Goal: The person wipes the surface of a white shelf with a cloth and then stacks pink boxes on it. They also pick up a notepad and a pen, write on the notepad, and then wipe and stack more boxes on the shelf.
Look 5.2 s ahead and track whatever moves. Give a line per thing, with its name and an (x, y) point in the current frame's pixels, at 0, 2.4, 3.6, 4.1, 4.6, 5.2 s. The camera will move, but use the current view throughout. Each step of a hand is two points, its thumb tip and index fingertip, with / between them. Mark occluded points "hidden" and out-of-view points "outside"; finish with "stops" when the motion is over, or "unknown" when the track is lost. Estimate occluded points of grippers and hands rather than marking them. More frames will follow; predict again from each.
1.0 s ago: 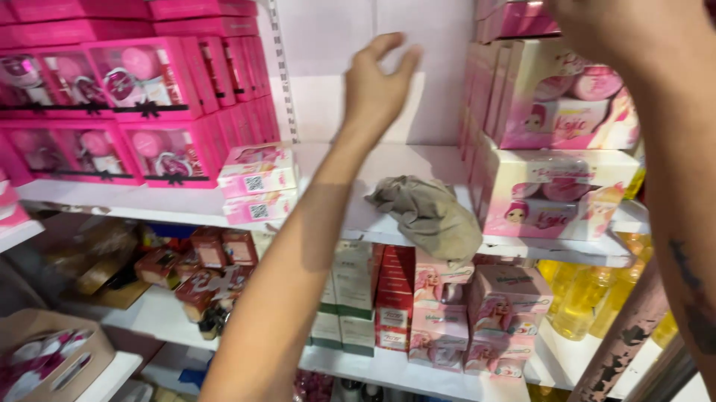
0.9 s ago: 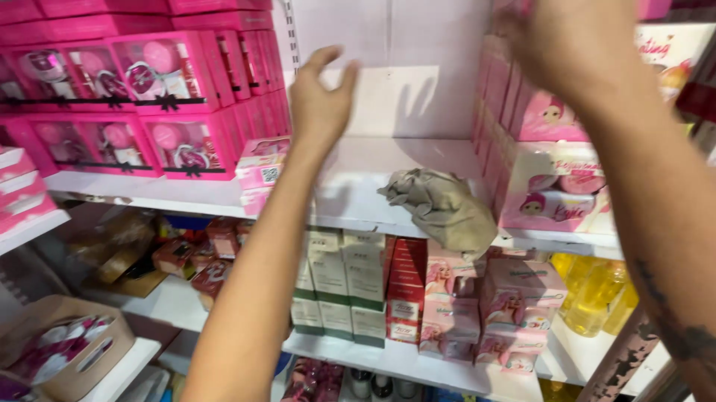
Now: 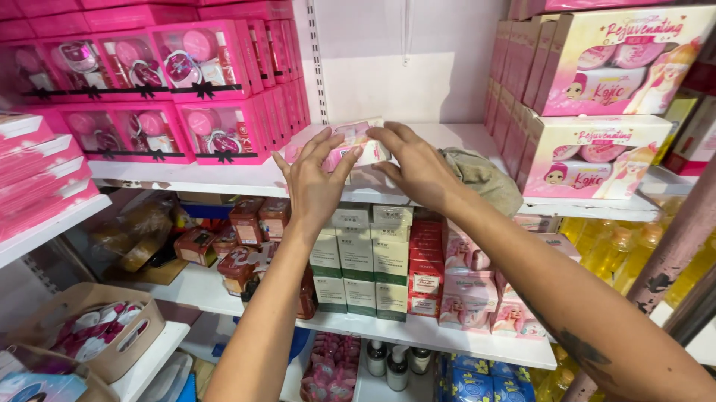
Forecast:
cream and pink skincare set box: (349, 143) outside outside outside hidden hidden
cream and pink skincare set box: (295, 154) (295, 154) (295, 154) (295, 154) (295, 154) (301, 181)
left hand: (359, 153)/(343, 138) outside outside outside (402, 56)/(357, 27) (277, 172)/(280, 184)

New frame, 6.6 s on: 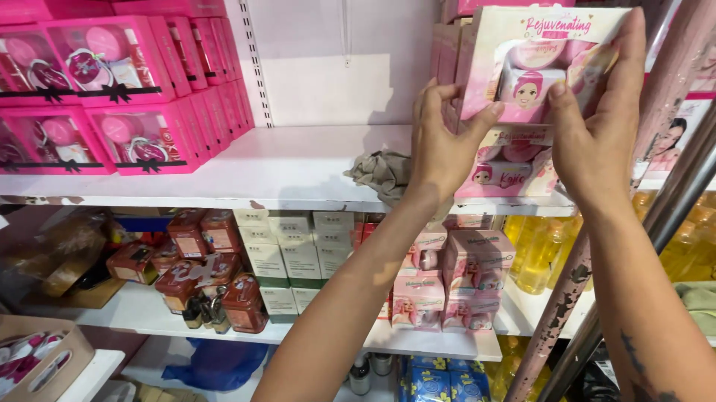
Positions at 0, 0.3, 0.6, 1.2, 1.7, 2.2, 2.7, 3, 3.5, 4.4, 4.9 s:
cream and pink skincare set box: (543, 67) (539, 74) (544, 68) (552, 72) (553, 69) (549, 83) stops
left hand: (497, 109)/(452, 89) (504, 111)/(447, 66) (494, 84)/(460, 45) (491, 81)/(451, 50) (485, 90)/(453, 46) (327, 170)/(302, 131) (231, 256)/(201, 212) (186, 326)/(148, 284) outside outside outside
right hand: (558, 89)/(635, 27) (553, 94)/(624, 34) (573, 61)/(620, 30) (581, 71)/(635, 40) (564, 104)/(641, 55) (397, 175)/(443, 105) (293, 272)/(316, 205) (245, 325)/(266, 255) outside/(137, 348) outside outside

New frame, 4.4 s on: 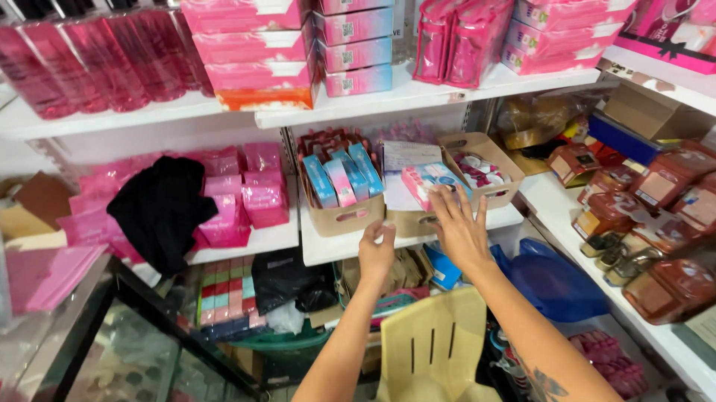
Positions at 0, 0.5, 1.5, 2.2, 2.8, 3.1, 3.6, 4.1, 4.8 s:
blue and pink box with a woman's portrait: (434, 183) (425, 167) (450, 149) (498, 155) stops
spiral lined notepad: (405, 173) (396, 166) (405, 165) (411, 167) (429, 187) (566, 227) outside outside outside
blue ballpoint pen: hidden (397, 166) (397, 166) hidden hidden (683, 244) outside outside outside
left hand: (392, 227)/(381, 219) (387, 194)/(384, 199) (400, 188)/(394, 189) (390, 183)/(389, 182) (380, 218)/(380, 211) (482, 246)/(484, 229) outside outside outside
right hand: (437, 226)/(432, 192) (430, 194)/(425, 171) (455, 178)/(440, 160) (413, 150)/(411, 145) (493, 188)/(467, 195) (615, 243)/(623, 229) outside outside outside

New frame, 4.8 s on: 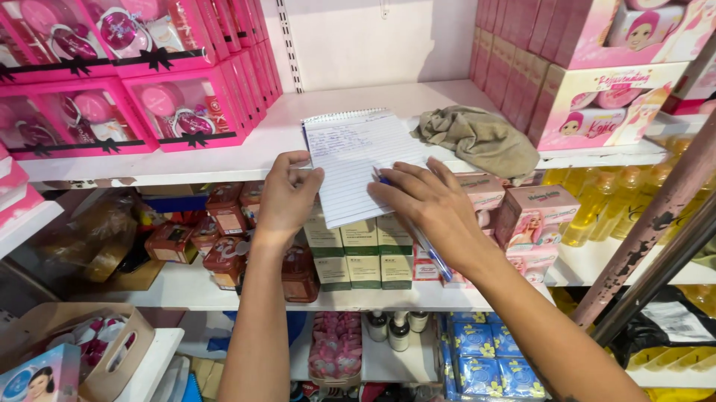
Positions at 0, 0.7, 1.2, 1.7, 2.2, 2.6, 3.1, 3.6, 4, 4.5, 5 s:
spiral lined notepad: (358, 164) (362, 151) (348, 149) (365, 120) (354, 142) (352, 152) (352, 166) stops
blue ballpoint pen: (416, 229) (413, 234) (414, 85) (435, 51) (392, 86) (372, 94) (352, 106) (341, 109) stops
left hand: (319, 171)/(307, 158) (318, 114)/(304, 107) (296, 97)/(287, 80) (319, 129)/(281, 73) (322, 142)/(327, 105) (305, 150)/(317, 111) (301, 154)/(317, 116) stops
right hand: (389, 220)/(376, 188) (401, 225)/(374, 201) (363, 84)/(380, 51) (386, 51)/(397, 41) (324, 70)/(326, 96) (300, 109)/(319, 131) (293, 116)/(311, 136) (293, 120)/(307, 140) (295, 116)/(309, 134) (295, 113)/(308, 133) (301, 114)/(317, 133)

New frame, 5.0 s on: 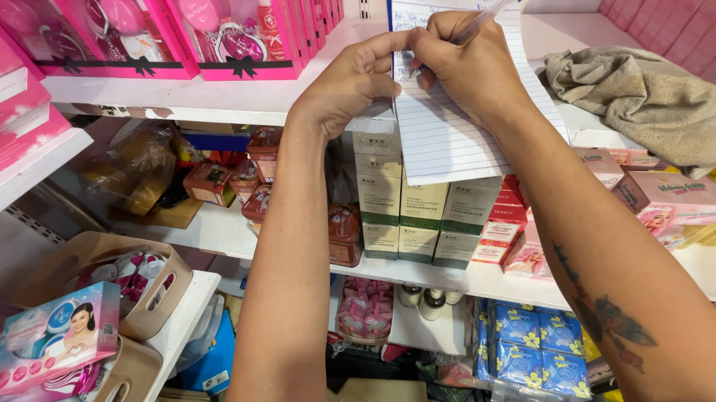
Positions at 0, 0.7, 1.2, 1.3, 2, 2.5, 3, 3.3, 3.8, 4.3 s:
right hand: (413, 33)/(429, 63) (418, 29)/(428, 57) (422, 33)/(431, 62) (418, 37)/(431, 66) (428, 30)/(434, 63) (431, 38)/(435, 65) (434, 34)/(435, 63) (433, 36)/(440, 67) (438, 32)/(439, 61) (442, 31)/(447, 62)

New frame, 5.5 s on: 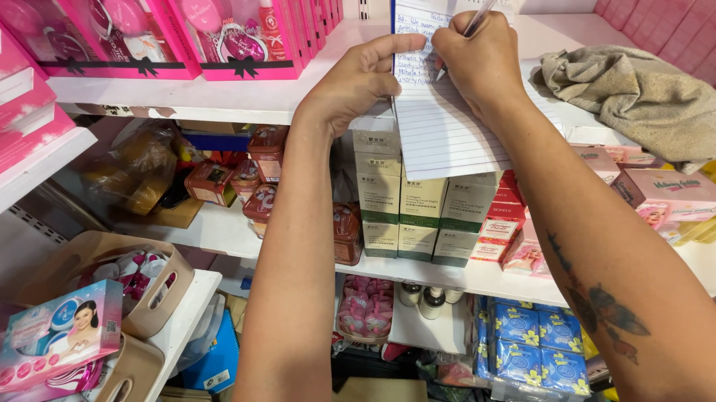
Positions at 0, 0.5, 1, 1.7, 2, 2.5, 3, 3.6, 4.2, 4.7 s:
spiral lined notepad: (453, 104) (454, 103) (453, 102) (453, 99) (448, 93) (451, 91) stops
blue ballpoint pen: (472, 27) (477, 24) (481, 23) (477, 23) (470, 28) (484, 24) (483, 25) (484, 25) (472, 25) (490, 25)
right hand: (443, 34)/(451, 63) (445, 34)/(450, 61) (446, 33)/(456, 60) (446, 36)/(453, 63) (442, 46)/(449, 67) (440, 43)/(446, 62) (442, 40)/(454, 63) (444, 44)/(460, 67) (436, 57)/(440, 65) (445, 46)/(449, 67)

